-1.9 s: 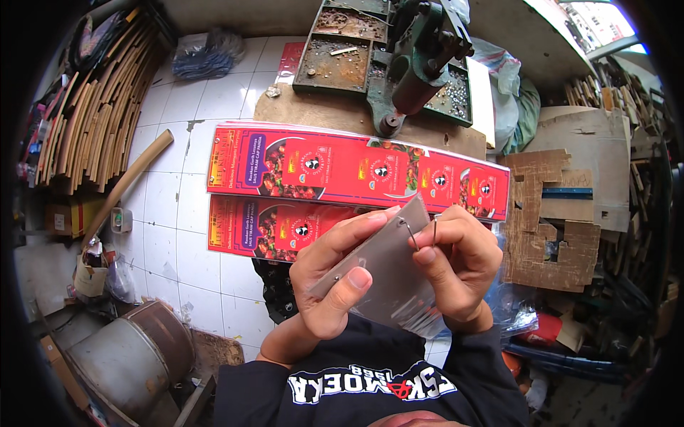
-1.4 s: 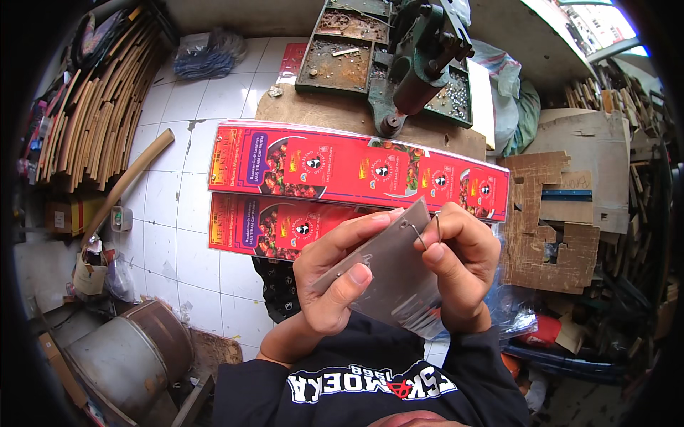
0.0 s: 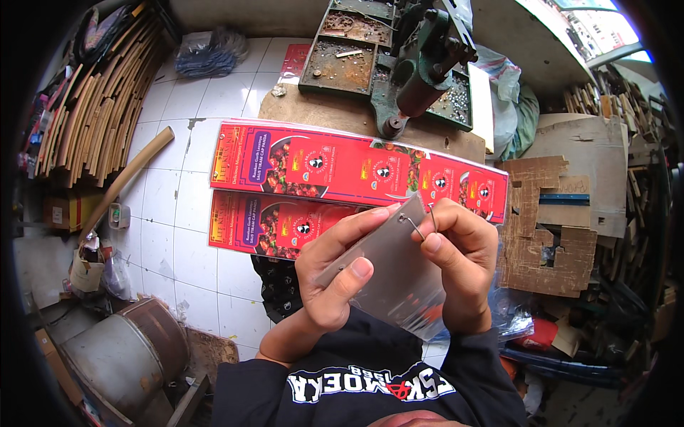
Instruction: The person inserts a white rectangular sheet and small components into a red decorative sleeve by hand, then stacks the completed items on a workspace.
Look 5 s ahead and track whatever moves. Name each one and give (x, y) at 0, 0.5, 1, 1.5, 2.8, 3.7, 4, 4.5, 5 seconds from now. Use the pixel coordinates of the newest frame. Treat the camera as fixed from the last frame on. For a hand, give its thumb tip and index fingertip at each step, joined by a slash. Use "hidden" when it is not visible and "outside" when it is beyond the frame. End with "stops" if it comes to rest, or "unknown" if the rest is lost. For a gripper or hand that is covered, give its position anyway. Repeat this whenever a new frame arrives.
red printed strip in clear sleeve with eyelets: (393, 274) (393, 275) (394, 276) (393, 275) (369, 258) (375, 265) (376, 272) (375, 267) (382, 256)
bent metal wire pin: (425, 227) (426, 228) (425, 228) (429, 222) (444, 133) (427, 138) stops
left hand: (363, 264)/(377, 207) (363, 264)/(378, 210) (363, 264)/(378, 209) (362, 261)/(376, 207) (316, 238)/(318, 184) (344, 252)/(341, 189) (342, 252)/(342, 195) (335, 259)/(333, 197) (334, 253)/(342, 193)
right hand: (424, 237)/(416, 235) (425, 237)/(415, 234) (426, 237)/(415, 233) (437, 231)/(421, 232) (448, 136)/(450, 135) (379, 204)/(384, 196) (380, 202)/(386, 198) (387, 186)/(397, 182) (522, 176)/(503, 164)

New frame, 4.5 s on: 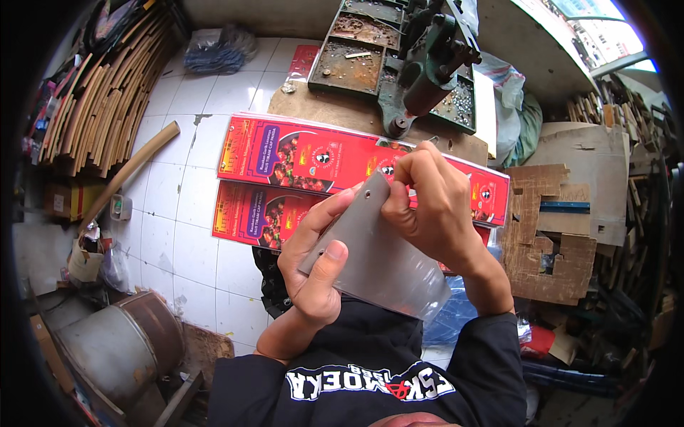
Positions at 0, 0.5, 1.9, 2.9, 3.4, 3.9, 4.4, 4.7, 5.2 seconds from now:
red printed strip in clear sleeve with eyelets: (379, 258) (387, 247) (383, 285) (431, 214) (457, 224) (459, 233) (450, 225) (445, 218) (453, 223)
left hand: (341, 247)/(341, 189) (340, 242)/(350, 186) (333, 253)/(330, 251) (372, 145)/(382, 122) (399, 146)/(405, 107) (401, 153)/(408, 105) (382, 139)/(388, 95) (373, 139)/(381, 95) (381, 158)/(387, 103)
right hand: (393, 181)/(403, 177) (524, 177)/(505, 166) (417, 258)/(381, 265) (446, 203)/(454, 201) (473, 209)/(481, 208) (477, 210)/(480, 198) (469, 206)/(477, 200) (464, 202)/(474, 200) (469, 211)/(477, 210)

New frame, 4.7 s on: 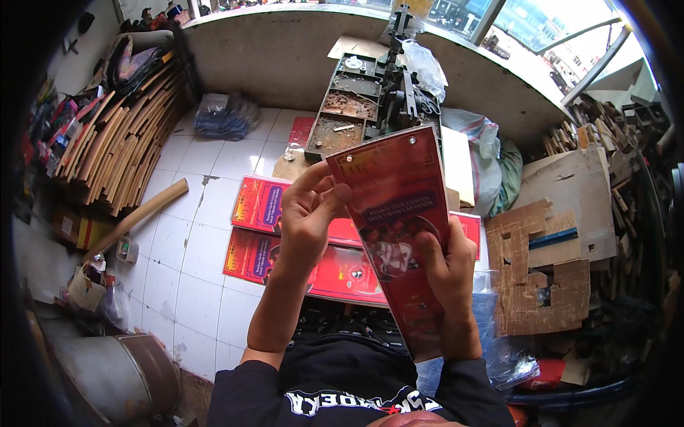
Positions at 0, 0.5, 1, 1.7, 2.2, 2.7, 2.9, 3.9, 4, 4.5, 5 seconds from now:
red printed strip in clear sleeve with eyelets: (403, 241) (408, 243) (393, 237) (361, 273) (329, 351) (347, 295) (362, 234) (358, 228) (357, 231) (363, 224) (363, 224)
left hand: (344, 187)/(348, 158) (346, 197)/(349, 162) (334, 172)/(339, 156) (298, 231)/(314, 221) (196, 312)/(202, 296) (203, 290)/(211, 274) (215, 228)/(214, 220) (248, 236)/(238, 206) (245, 235)/(233, 203) (334, 199)/(321, 179) (332, 200)/(320, 185)
right hand: (420, 230)/(430, 229) (423, 235)/(432, 236) (405, 224)/(415, 220) (378, 271)/(387, 254) (505, 305)/(487, 299) (481, 303)/(479, 295) (488, 266)/(489, 259) (461, 266)/(473, 251) (462, 265)/(473, 251) (403, 248)/(406, 231) (432, 197)/(435, 192)

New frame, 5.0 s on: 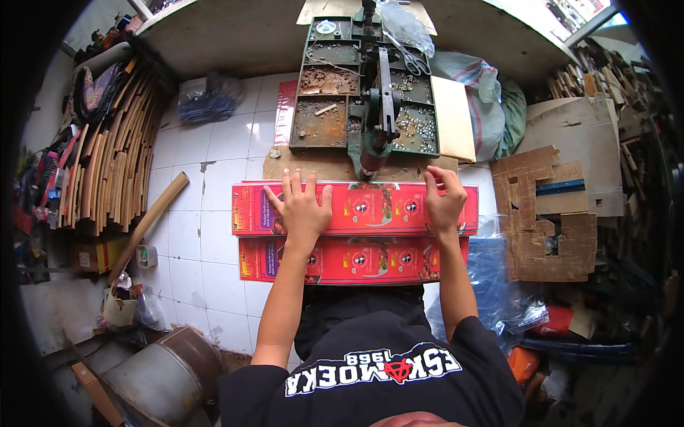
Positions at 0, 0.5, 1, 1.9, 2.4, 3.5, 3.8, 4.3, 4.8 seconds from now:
small metal eyelet: hidden hidden hidden hidden hidden (414, 120) (421, 117) (393, 154) (373, 167)
right hand: (428, 174)/(431, 167) (407, 135)/(402, 123) (407, 127)/(406, 123) (406, 125)/(405, 122) (414, 111)/(409, 107) (414, 118)/(414, 121) (419, 115)/(419, 122) (394, 154)/(388, 154) (373, 160)/(373, 170)

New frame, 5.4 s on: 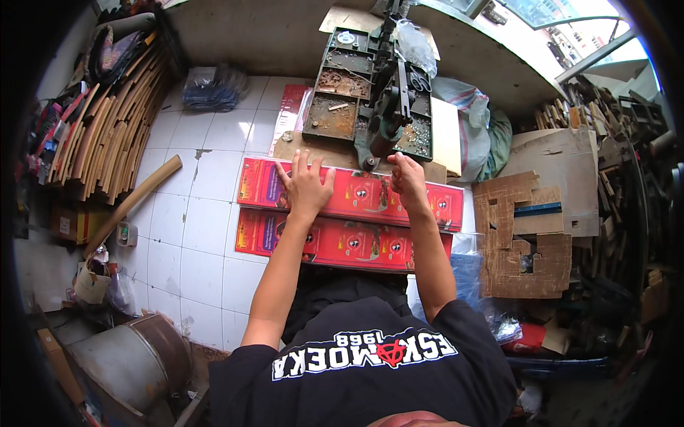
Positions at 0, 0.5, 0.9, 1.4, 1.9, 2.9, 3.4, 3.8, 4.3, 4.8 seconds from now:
red printed strip in clear sleeve with white back: (348, 242) (348, 242) (347, 242) (349, 242) (347, 243) (348, 249) (354, 251) (367, 237) (374, 229) (388, 233)
left hand: (330, 171)/(319, 158) (240, 222)/(228, 214) (240, 225)/(232, 217) (242, 225)/(236, 221) (240, 229)/(232, 225) (227, 240)/(224, 236) (226, 241)/(224, 236) (195, 224)/(194, 215) (181, 222)/(180, 208) (240, 233)/(235, 201)
right hand: (397, 153)/(391, 158) (446, 249)/(454, 249) (443, 252)/(451, 249) (444, 250)/(450, 250) (444, 252)/(450, 252) (450, 252)/(452, 256) (461, 257)/(462, 260) (495, 250)/(495, 249) (496, 238)/(495, 240) (516, 249)/(511, 246)

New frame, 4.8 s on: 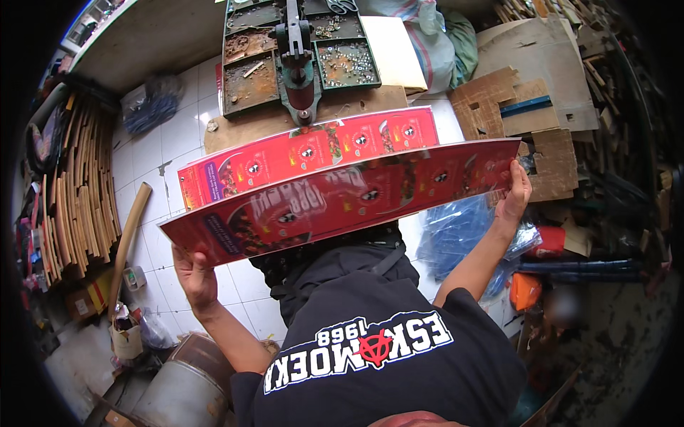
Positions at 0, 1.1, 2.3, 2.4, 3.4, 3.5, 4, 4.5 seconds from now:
red printed strip in clear sleeve with white back: (337, 200) (338, 194) (368, 195) stops
left hand: (194, 255)/(180, 222) (207, 249)/(197, 177) (301, 141)/(294, 131) (301, 141)/(294, 131) (302, 142)/(294, 134) (301, 143)/(295, 135) (300, 143)/(283, 127) (300, 142)/(288, 127)
right hand: (513, 163)/(507, 160) (544, 212)/(531, 207) (387, 172)/(390, 192) stops

